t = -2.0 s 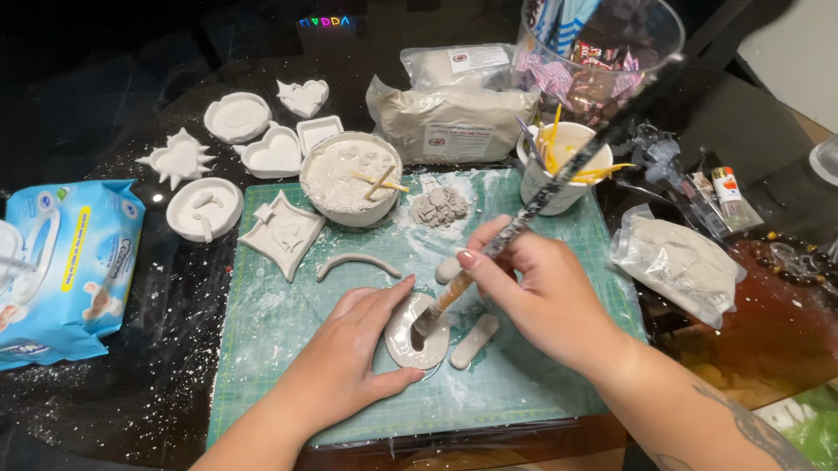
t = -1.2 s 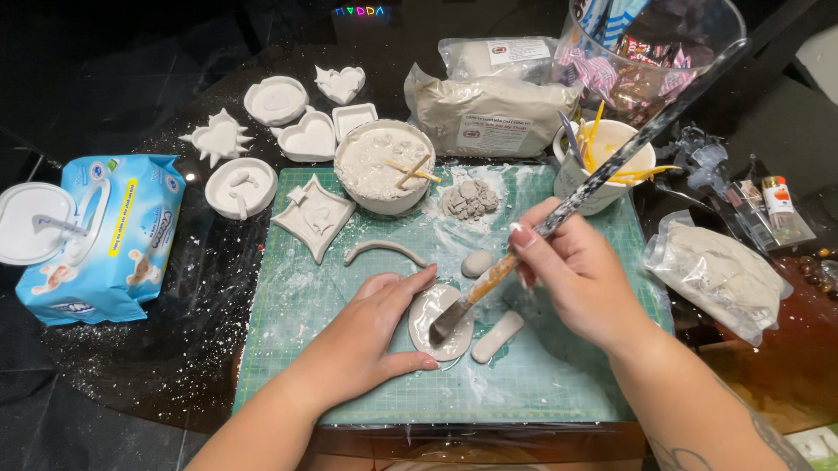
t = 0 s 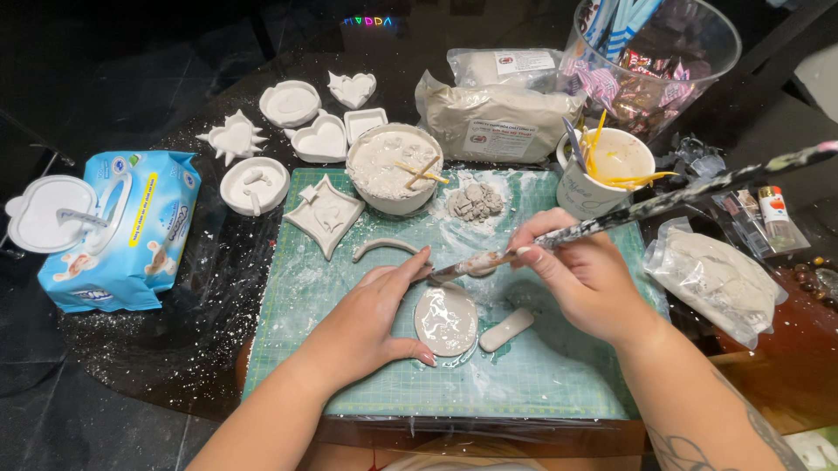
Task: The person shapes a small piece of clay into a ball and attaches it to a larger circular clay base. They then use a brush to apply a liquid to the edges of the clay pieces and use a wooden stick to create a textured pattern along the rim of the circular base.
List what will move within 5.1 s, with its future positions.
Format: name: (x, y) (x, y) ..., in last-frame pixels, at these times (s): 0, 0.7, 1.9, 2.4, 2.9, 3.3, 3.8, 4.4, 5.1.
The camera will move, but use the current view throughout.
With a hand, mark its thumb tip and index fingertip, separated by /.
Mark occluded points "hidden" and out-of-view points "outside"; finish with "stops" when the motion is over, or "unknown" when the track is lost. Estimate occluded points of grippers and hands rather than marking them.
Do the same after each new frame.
long black paintbrush: (632, 213) (630, 231) (640, 191) (652, 186) (676, 180) (632, 180) (650, 190) (657, 243) (621, 294)
flat round clay base: (445, 321) (446, 322) (409, 317) (427, 324) stops
long curved clay strip: (389, 242) (389, 242) hidden (406, 249) (462, 261) (460, 236) (460, 247) (467, 261) (461, 250)
left hand: (437, 367)/(428, 250) (434, 365)/(431, 251) (416, 322)/(428, 262) (397, 259)/(407, 244) (471, 247)/(484, 243) (450, 232)/(469, 220) (451, 239)/(474, 230) (442, 229)/(481, 244) (456, 245)/(476, 236)
right hand: (526, 248)/(516, 251) (515, 266)/(509, 271) (590, 205)/(583, 208) (617, 190)/(605, 197) (676, 165)/(657, 183) (588, 193)/(589, 194) (618, 192)/(612, 200) (609, 247)/(607, 239) (588, 299)/(575, 281)

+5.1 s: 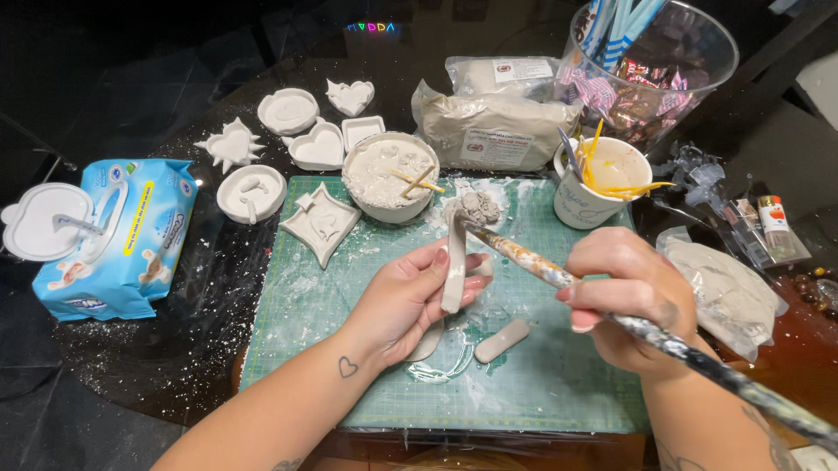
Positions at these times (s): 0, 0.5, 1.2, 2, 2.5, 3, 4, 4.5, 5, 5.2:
long black paintbrush: (615, 313) (624, 306) (645, 276) (633, 222) (631, 231) (630, 253) (645, 218) (697, 201) (766, 154) (759, 149)
long curved clay strip: (456, 262) (462, 261) (452, 265) (447, 282) (465, 287) (458, 280) (473, 278) (466, 278) (472, 283) (460, 279)
left hand: (451, 256)/(472, 247) (450, 254)/(468, 241) (446, 252)/(468, 255) (437, 242)/(471, 263) (436, 245)/(493, 273) (414, 229)/(487, 265) (428, 240)/(508, 277) (421, 237)/(501, 278) (480, 304)/(498, 280) (474, 301)/(487, 270)
right hand: (582, 318)/(569, 298) (608, 320)/(593, 303) (673, 296)/(641, 285) (612, 244)/(594, 248) (629, 245)/(609, 242) (625, 265)/(607, 268) (679, 217)/(663, 214) (760, 191)/(739, 194) (731, 135)/(734, 153) (736, 131)/(713, 151)

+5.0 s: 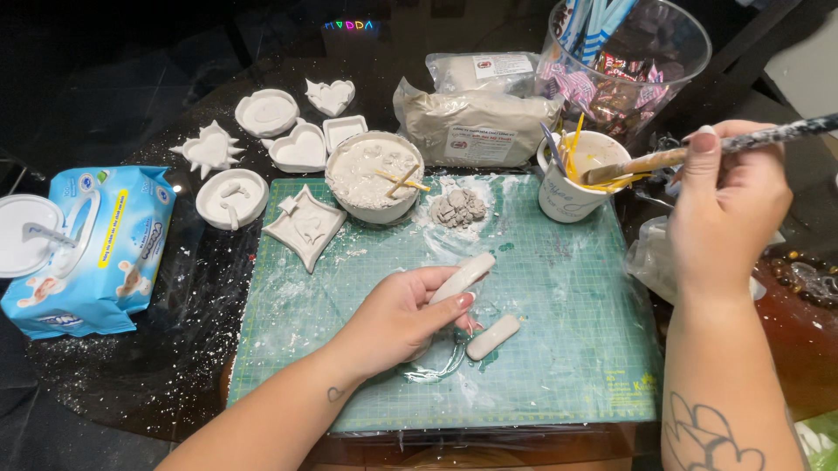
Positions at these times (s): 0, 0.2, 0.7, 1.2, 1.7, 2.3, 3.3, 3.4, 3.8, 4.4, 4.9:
long black paintbrush: (740, 143) (733, 138) (723, 140) (681, 168) stops
flat round clay base: (406, 341) (406, 341) (406, 341) (406, 341) (406, 341) (406, 341) (395, 328) (396, 326) (383, 313) (368, 296) (370, 294)
long curved clay strip: (461, 280) (450, 276) (431, 266) (395, 262) (406, 275) (417, 283) (384, 256) stops
short flat clay strip: (494, 336) (494, 336) (494, 336) (494, 336) (494, 336) (479, 342) (467, 332) (464, 328) (452, 324) (429, 325) (414, 331)
left hand: (469, 300)/(486, 276) (463, 298)/(475, 266) (434, 281)/(433, 272) (401, 265)/(407, 260) (418, 281)/(412, 276) (429, 290)/(426, 278) (412, 369)/(409, 261) (412, 369)/(407, 260) (403, 348)/(400, 253) (375, 317)/(376, 244) (411, 338)/(424, 315)
right hand: (706, 125)/(709, 142) (710, 121)/(689, 141) (674, 130)/(658, 145) (647, 222)/(691, 246) (510, 371)/(507, 328) (493, 351)/(494, 330) (470, 336)/(493, 331) (466, 332)/(492, 326) (452, 328)/(482, 323) (436, 336)/(452, 330) (417, 344)/(428, 338)

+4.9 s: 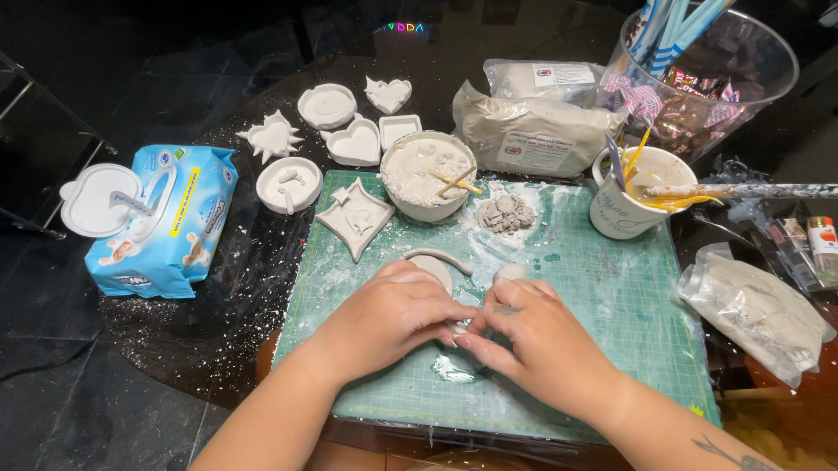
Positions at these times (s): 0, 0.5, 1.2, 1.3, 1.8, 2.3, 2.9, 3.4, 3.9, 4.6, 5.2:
short flat clay strip: (461, 328) (444, 341) (389, 305) (390, 304) (389, 303) (389, 301) (391, 304) (388, 299) (391, 301) (395, 304) (400, 314)
left hand: (457, 335)/(472, 314) (427, 340)/(432, 329) (386, 297)/(396, 307) (386, 298)/(395, 305) (388, 301)/(399, 294) (386, 315)/(400, 280) (396, 288)/(375, 271) (414, 301)/(377, 265) (422, 305)/(386, 267) (425, 303)/(392, 267) (438, 339)/(400, 256)
right hand: (461, 342)/(471, 338) (455, 357)/(461, 342) (473, 345)/(476, 313) (473, 345)/(475, 313) (463, 347)/(469, 318) (469, 331)/(487, 314) (459, 325)/(481, 302) (449, 361)/(469, 289) (432, 353)/(461, 283) (429, 337)/(456, 282) (434, 326)/(453, 286)

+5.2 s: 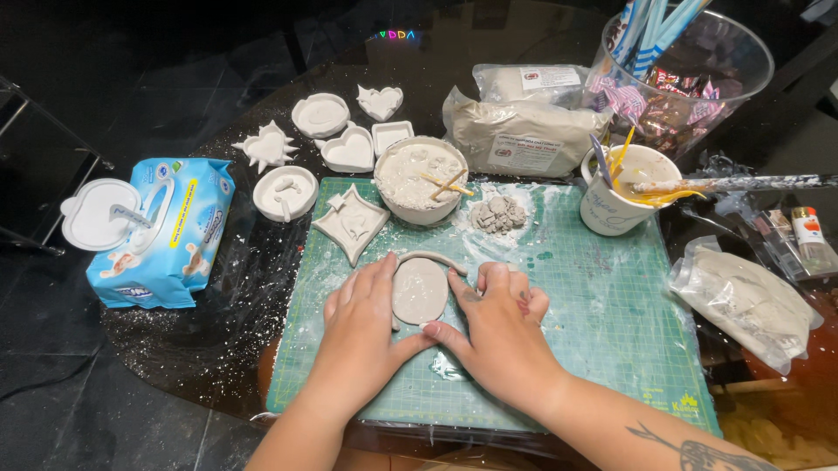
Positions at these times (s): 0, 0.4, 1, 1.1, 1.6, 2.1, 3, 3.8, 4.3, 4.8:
flat round clay base: (419, 290) (419, 291) (419, 290) (419, 291) (411, 272) (419, 270) (473, 271) (495, 289) (520, 332) (516, 324)
short flat clay strip: (394, 314) (394, 315) (395, 320) (396, 321) hidden hidden hidden (375, 309) stops
clay-covered yellow sculpting stick: (448, 186) (448, 186) (448, 186) (448, 186) (448, 186) (448, 186) (448, 186) (448, 186) (442, 179) (455, 150)
left hand: (432, 337)/(392, 257) (421, 323)/(388, 251) (437, 334)/(417, 264) (440, 335)/(419, 264) (435, 296)/(449, 277) (439, 290)/(434, 278) (495, 328)/(469, 273) (497, 285)/(499, 271) (524, 337)/(520, 326) (520, 327)/(523, 312)
right hand: (427, 325)/(445, 285) (419, 321)/(446, 274) (429, 328)/(446, 282) (431, 331)/(455, 281) (453, 313)/(477, 259) (472, 290)/(485, 265) (493, 277)/(472, 251) (531, 223)/(531, 188) (478, 192)/(465, 187) (499, 147)/(501, 151)

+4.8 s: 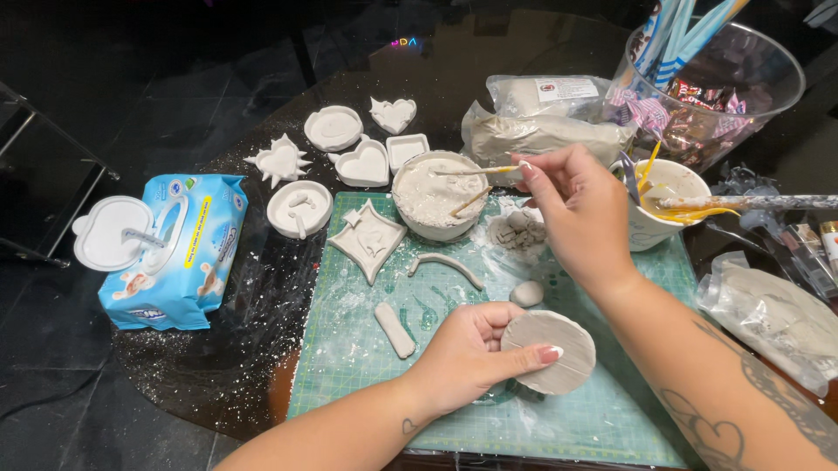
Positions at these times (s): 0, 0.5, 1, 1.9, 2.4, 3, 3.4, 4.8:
flat round clay base: (547, 352) (547, 353) (547, 352) (544, 344) (585, 318) (581, 351) (579, 351) (593, 364)
clay-covered yellow sculpting stick: (479, 170) (494, 228) (496, 236) (630, 240) (706, 277) (653, 302) (649, 309) (686, 315)
left hand: (554, 357)/(554, 339) (553, 357)/(551, 342) (552, 355)/(554, 339) (550, 350)/(539, 342) (597, 330)/(597, 317) (598, 368)/(610, 348) (594, 367)/(605, 351) (593, 373)/(606, 358)
right hand: (526, 168)/(529, 172) (526, 247)/(512, 249) (490, 253)/(480, 228) (675, 220)/(662, 216) (732, 227)/(707, 217) (667, 258)/(644, 248) (661, 263)/(637, 254) (701, 278)/(659, 246)

